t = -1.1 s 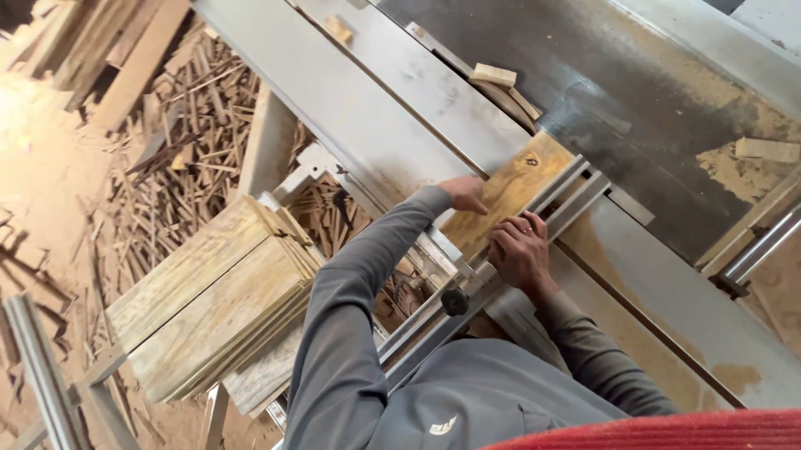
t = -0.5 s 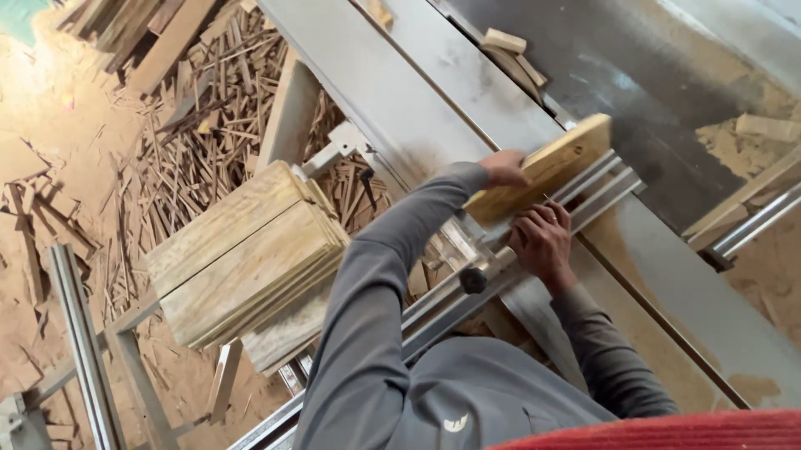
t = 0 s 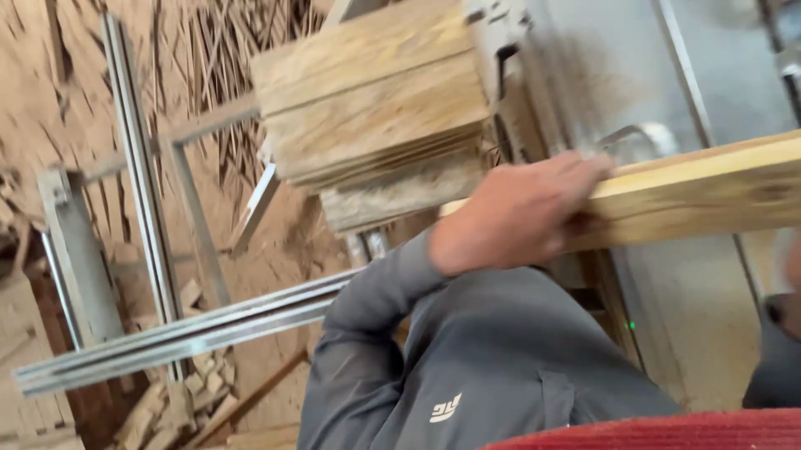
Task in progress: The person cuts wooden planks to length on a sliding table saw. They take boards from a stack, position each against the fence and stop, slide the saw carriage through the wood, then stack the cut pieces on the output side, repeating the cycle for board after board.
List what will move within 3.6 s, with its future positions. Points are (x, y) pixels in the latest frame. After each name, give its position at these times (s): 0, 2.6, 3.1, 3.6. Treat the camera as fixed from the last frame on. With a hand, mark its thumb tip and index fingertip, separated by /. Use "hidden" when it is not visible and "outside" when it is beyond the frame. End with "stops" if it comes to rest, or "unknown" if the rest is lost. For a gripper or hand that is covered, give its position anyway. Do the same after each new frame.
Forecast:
yellowish plank with dark knot: (651, 200) (450, 190) stops
sliding saw carriage with metal fence: (651, 269) (759, 259) outside outside
left hand: (582, 221)/(603, 166) (545, 296)/(525, 290) (613, 350)/(618, 333) (761, 218)/outside
right hand: (754, 184)/(753, 155) outside outside/(722, 421) outside

